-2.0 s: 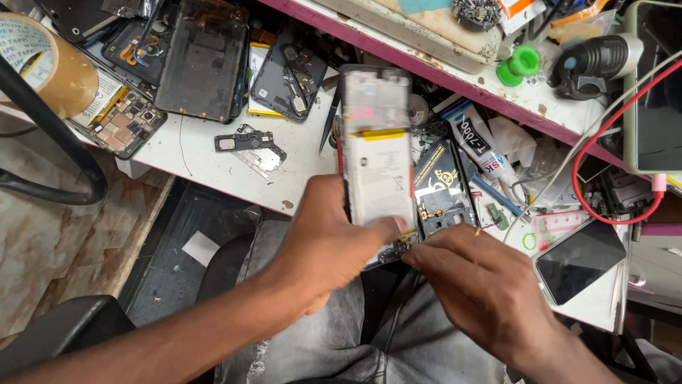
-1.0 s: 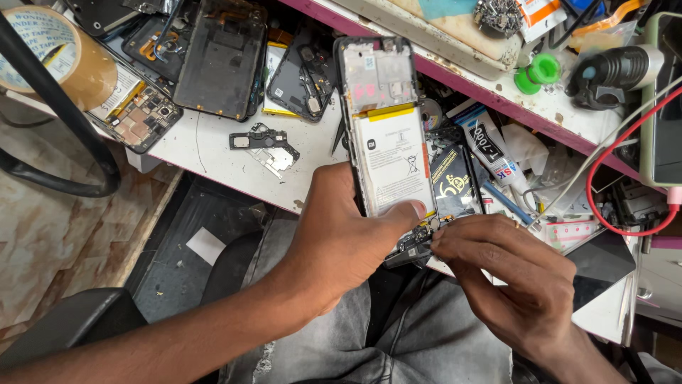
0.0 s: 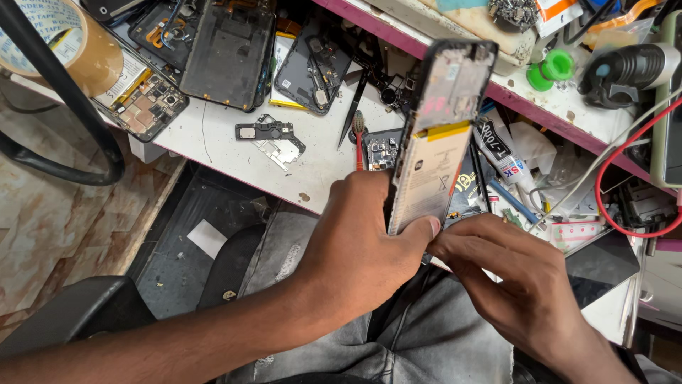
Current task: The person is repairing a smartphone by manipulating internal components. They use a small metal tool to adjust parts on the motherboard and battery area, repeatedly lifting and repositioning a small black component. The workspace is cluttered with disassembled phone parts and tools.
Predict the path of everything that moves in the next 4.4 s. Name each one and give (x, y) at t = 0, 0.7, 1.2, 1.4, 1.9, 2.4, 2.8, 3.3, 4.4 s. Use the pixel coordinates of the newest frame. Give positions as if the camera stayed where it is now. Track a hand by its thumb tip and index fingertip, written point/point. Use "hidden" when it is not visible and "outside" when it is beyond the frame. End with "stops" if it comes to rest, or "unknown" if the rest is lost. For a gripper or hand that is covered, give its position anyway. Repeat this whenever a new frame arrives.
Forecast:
opened smartphone frame with white battery: (435, 155) (388, 158) (389, 147) (393, 150) (393, 156) (382, 162) (380, 170) (388, 150) (404, 136)
left hand: (432, 222)/(433, 207) (418, 209)/(423, 182) (424, 201)/(426, 177) (427, 207)/(428, 176) (422, 211)/(426, 183) (415, 204)/(414, 178) (417, 199)/(413, 181) (422, 201)/(420, 178) (445, 205)/(449, 189)
right hand: (448, 260)/(440, 237) (446, 250)/(438, 243) (476, 234)/(466, 220) (456, 245)/(450, 228) (451, 257)/(438, 237) (449, 237)/(443, 234) (460, 235)/(456, 232) (481, 227)/(485, 206) (470, 246)/(479, 229)

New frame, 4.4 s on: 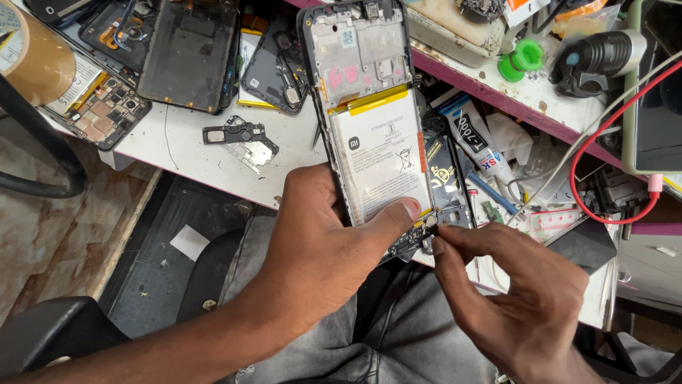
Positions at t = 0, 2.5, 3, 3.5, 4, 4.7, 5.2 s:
opened smartphone frame with white battery: (372, 137) hidden hidden hidden (429, 143) (440, 138) (438, 138)
small dark metal blade: (437, 222) hidden hidden hidden hidden (498, 232) (495, 230)
right hand: (443, 246)/(451, 229) (527, 234)/(522, 232) (525, 232)/(522, 224) (567, 227)/(542, 206) (543, 233)/(531, 220) (517, 249)/(505, 237) (512, 252)/(504, 234)

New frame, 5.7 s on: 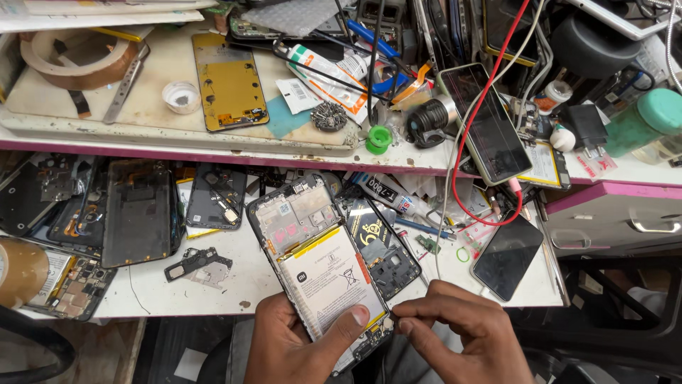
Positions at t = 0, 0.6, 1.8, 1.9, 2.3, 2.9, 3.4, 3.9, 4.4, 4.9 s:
opened smartphone frame with white battery: (322, 271) (322, 270) (358, 281) (364, 287) (368, 290) (356, 281) (356, 277) (352, 264) (364, 265) (411, 274)
left hand: (362, 313)/(361, 283) (362, 315)/(361, 287) (378, 335)/(384, 318) (382, 341)/(388, 328) (385, 346)/(390, 341) (379, 334)/(384, 304) (376, 330)/(385, 299) (374, 320)/(381, 296) (383, 327)/(391, 311) (351, 313)/(358, 284)
right hand: (406, 329)/(400, 310) (412, 332)/(398, 318) (407, 351)/(410, 324) (411, 356)/(415, 332) (416, 360)/(427, 346) (430, 331)/(428, 320) (438, 289)/(421, 298) (412, 373)/(407, 354) (447, 316)/(452, 305) (466, 293)/(477, 275)

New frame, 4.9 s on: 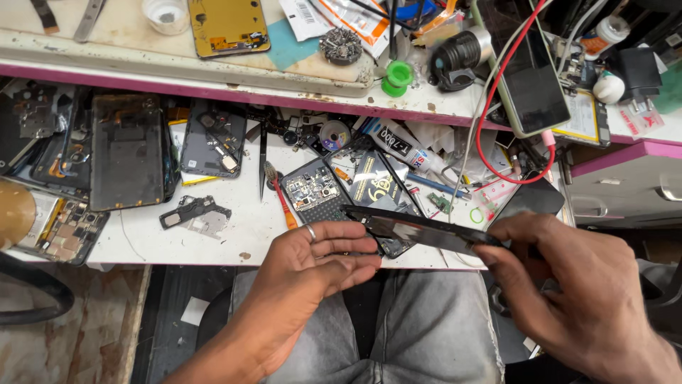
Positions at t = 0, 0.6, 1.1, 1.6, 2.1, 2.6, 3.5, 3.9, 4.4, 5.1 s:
opened smartphone frame with white battery: (424, 230) (440, 220) (408, 281) (357, 283) (359, 304) (360, 309) (378, 308) (379, 304) (383, 316) (384, 327)
small dark metal blade: hidden hidden hidden hidden hidden (405, 228) (389, 236) hidden hidden (408, 255)
left hand: (355, 268)/(363, 239) (343, 240)/(345, 213) (433, 368)/(404, 226) (316, 198)/(404, 235) (330, 218)/(412, 248) (330, 218)/(416, 248) (334, 220)/(392, 218) (333, 221)/(407, 214) (350, 228)/(420, 240) (359, 234)/(415, 275)
right hand: (484, 255)/(499, 236) (502, 233)/(527, 221) (446, 291)/(466, 265) (424, 206)/(423, 149) (424, 202)/(421, 180) (420, 231)/(417, 210) (407, 243)/(396, 212) (420, 260)/(399, 225) (419, 264)/(407, 235) (431, 259)/(408, 241)

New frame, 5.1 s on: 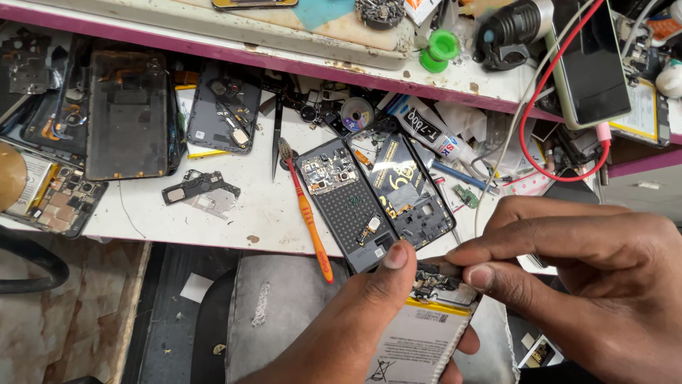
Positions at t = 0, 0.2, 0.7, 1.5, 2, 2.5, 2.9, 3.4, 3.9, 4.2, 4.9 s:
opened smartphone frame with white battery: (413, 347) (412, 346) (417, 348) (402, 330) (410, 324) (410, 324) (411, 328) (396, 340) (383, 330) (394, 325) (419, 333)
small dark metal blade: (451, 269) (448, 266) (452, 273) (465, 244) (448, 254) (442, 262) (447, 263) (449, 256) (452, 250) (453, 246) (441, 242)
left hand: (391, 238)/(447, 287) (387, 239)/(441, 268) (397, 237)/(459, 304) (365, 224)/(446, 251) (359, 240)/(443, 251) (367, 244)/(443, 245) (370, 248)/(444, 252) (379, 240)/(439, 273) (369, 222)/(456, 288) (362, 217)/(458, 268) (361, 239)/(442, 248)
right hand: (479, 276)/(452, 253) (479, 273)/(453, 252) (482, 274)/(460, 262) (482, 258)/(481, 227) (468, 267)/(465, 244) (466, 275)/(461, 254) (474, 274)/(468, 254) (477, 281)/(496, 265) (473, 279)/(492, 263) (476, 262)/(468, 242) (465, 253)/(470, 223)

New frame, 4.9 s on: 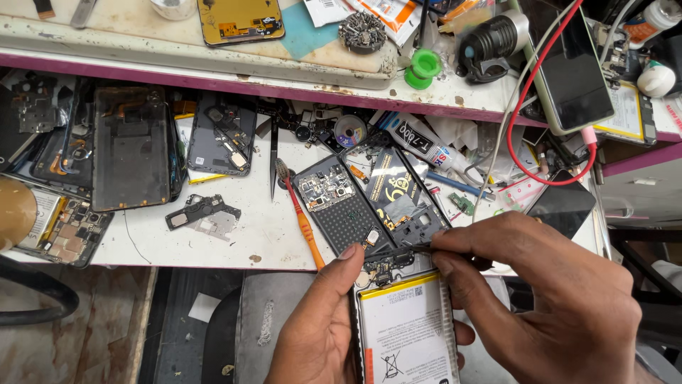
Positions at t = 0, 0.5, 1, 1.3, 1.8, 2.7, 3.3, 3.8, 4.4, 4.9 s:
opened smartphone frame with white battery: (410, 339) (408, 343) (395, 354) (393, 346) (397, 345) (393, 355) (385, 340) stops
small dark metal blade: (424, 250) (431, 264) (437, 277) (430, 260) (430, 260) (443, 285) (439, 256) (437, 250) (421, 262) (423, 268)
left hand: (351, 251)/(429, 256) (353, 253)/(391, 236) (373, 255)/(429, 277) (359, 245)/(431, 262) (358, 243)/(434, 259) (375, 257)/(415, 282) (350, 236)/(432, 266) (348, 238)/(441, 264) (345, 239)/(442, 266) (351, 236)/(447, 267)
right hand: (447, 259)/(449, 230) (448, 277)/(446, 252) (462, 277)/(457, 254) (456, 266)/(460, 235) (445, 264)/(463, 231) (469, 291)/(447, 279) (461, 265)/(448, 240) (459, 259)/(449, 239) (469, 281)/(440, 250) (487, 302)/(435, 256)

